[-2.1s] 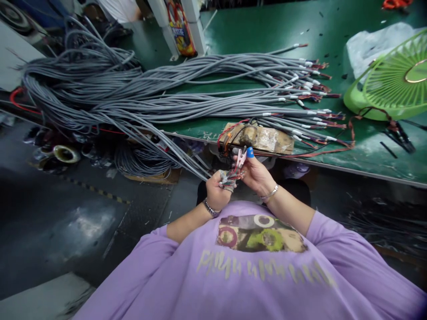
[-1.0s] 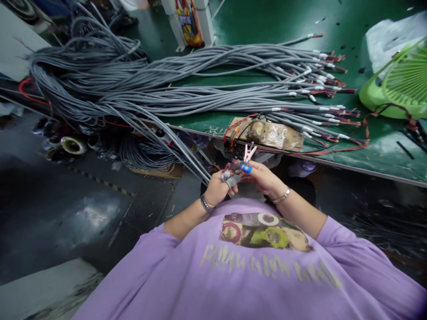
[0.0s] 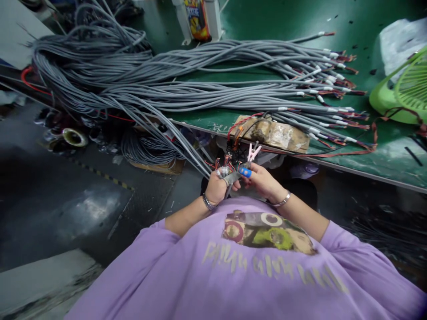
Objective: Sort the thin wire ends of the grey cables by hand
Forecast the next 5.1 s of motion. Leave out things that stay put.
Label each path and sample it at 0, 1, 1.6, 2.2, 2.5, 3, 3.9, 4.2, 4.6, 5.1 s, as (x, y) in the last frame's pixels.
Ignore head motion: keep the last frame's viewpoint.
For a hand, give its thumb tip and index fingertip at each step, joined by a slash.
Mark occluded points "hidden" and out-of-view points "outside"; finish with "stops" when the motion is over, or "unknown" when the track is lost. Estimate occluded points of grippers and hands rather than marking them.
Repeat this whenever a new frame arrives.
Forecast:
left hand: (241, 172)/(237, 182) (234, 168)/(233, 174) (234, 168)/(233, 174) (240, 173)/(236, 180) (242, 176)/(237, 184) (239, 172)/(235, 179) (234, 169)/(231, 175) (235, 172)/(232, 177) (238, 174)/(232, 179) (245, 171)/(240, 179)
right hand: (241, 170)/(243, 172) (240, 170)/(243, 172) (237, 172)/(240, 172) (239, 166)/(240, 168) (241, 163)/(242, 166) (240, 173)/(242, 171) (243, 166)/(243, 167) (240, 169)/(241, 170) (244, 162)/(245, 164) (263, 141)/(250, 156)

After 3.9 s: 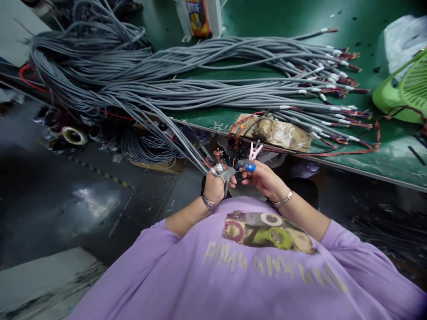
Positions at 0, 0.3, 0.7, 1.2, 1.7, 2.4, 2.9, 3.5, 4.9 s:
left hand: (235, 168)/(232, 173) (236, 170)/(233, 176) (239, 172)/(233, 178) (247, 170)/(241, 178) (253, 168)/(248, 177) (251, 167)/(246, 175) (252, 166)/(247, 174) (246, 171)/(243, 179) (249, 165)/(245, 173)
right hand: (245, 165)/(245, 166) (241, 168)/(242, 168) (245, 161)/(246, 162) (265, 140)/(251, 155) (265, 135)/(248, 152) (262, 141)/(248, 151) (263, 137)/(245, 154) (264, 137)/(251, 149) (262, 138)/(248, 152)

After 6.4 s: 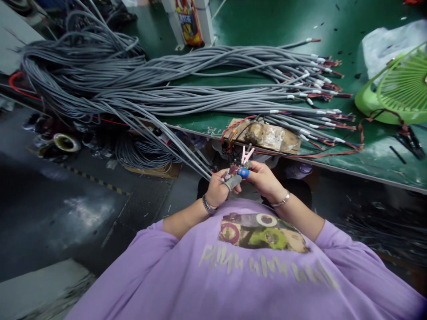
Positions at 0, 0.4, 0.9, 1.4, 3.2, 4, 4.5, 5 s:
left hand: (244, 177)/(239, 183) (235, 174)/(236, 183) (242, 170)/(241, 177) (243, 171)/(240, 178) (246, 169)/(244, 174) (241, 174)/(238, 181) (240, 176)/(237, 186) (239, 177)/(236, 182)
right hand: (239, 171)/(240, 172) (247, 162)/(245, 167) unknown

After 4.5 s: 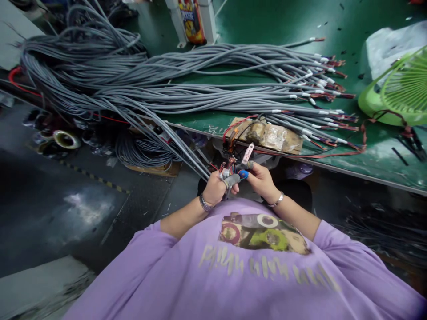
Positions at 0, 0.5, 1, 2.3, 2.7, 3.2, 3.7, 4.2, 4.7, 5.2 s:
left hand: (241, 175)/(238, 185) (240, 176)/(237, 181) (234, 170)/(234, 180) (246, 166)/(243, 172) (245, 170)/(240, 177) (239, 173)/(237, 179) (236, 174)/(234, 182) (242, 170)/(240, 175) (247, 170)/(241, 176) (240, 174)/(239, 180)
right hand: (239, 172)/(239, 170) (239, 173)/(240, 172) (237, 171)/(242, 173) (260, 141)/(245, 154) (261, 139)/(247, 151) (244, 174)/(244, 174) (242, 173)/(246, 175) (256, 143)/(244, 155) (255, 142)/(245, 153) (263, 141)/(244, 155)

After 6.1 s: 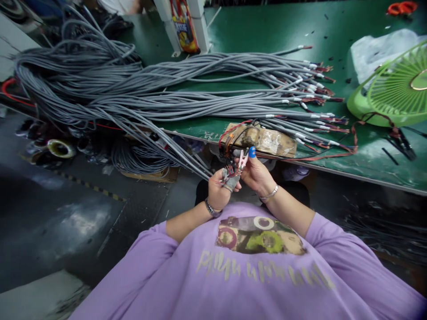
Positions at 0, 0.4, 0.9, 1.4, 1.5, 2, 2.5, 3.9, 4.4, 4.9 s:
bunch of grey cables: (177, 151) (175, 151) (170, 153) (170, 156) (170, 157) (168, 158) (176, 154) stops
left hand: (239, 175)/(235, 180) (232, 176)/(231, 182) (228, 176)/(227, 181) (242, 186)/(242, 185) (246, 194)/(245, 191) (241, 192)/(237, 190) (234, 185)/(229, 189) (234, 181)/(229, 189) (231, 180)/(228, 184) (231, 180)/(227, 185)
right hand: (253, 144)/(236, 156) (256, 149)/(240, 162) (254, 155)/(244, 167) (243, 181)/(242, 178) (239, 189)/(236, 180) (242, 183)/(245, 183) (241, 169)/(247, 174) (232, 179)/(232, 176) (231, 179)/(235, 180) (236, 181)/(239, 183)

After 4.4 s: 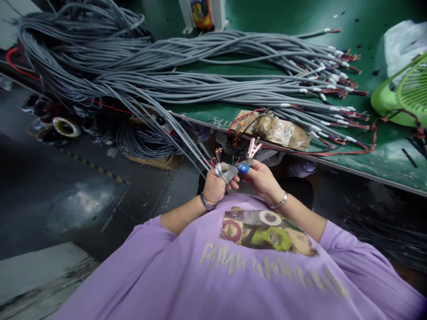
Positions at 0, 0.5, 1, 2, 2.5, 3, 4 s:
left hand: (238, 168)/(234, 173) (239, 169)/(233, 174) (246, 181)/(238, 182) (245, 175)/(237, 179) (253, 165)/(244, 171) stops
right hand: (239, 167)/(242, 169) (244, 170)/(246, 173) (239, 165)/(242, 167) (267, 146)/(259, 159) (268, 135)/(247, 151) (270, 133)/(247, 148) (266, 136)/(244, 150)

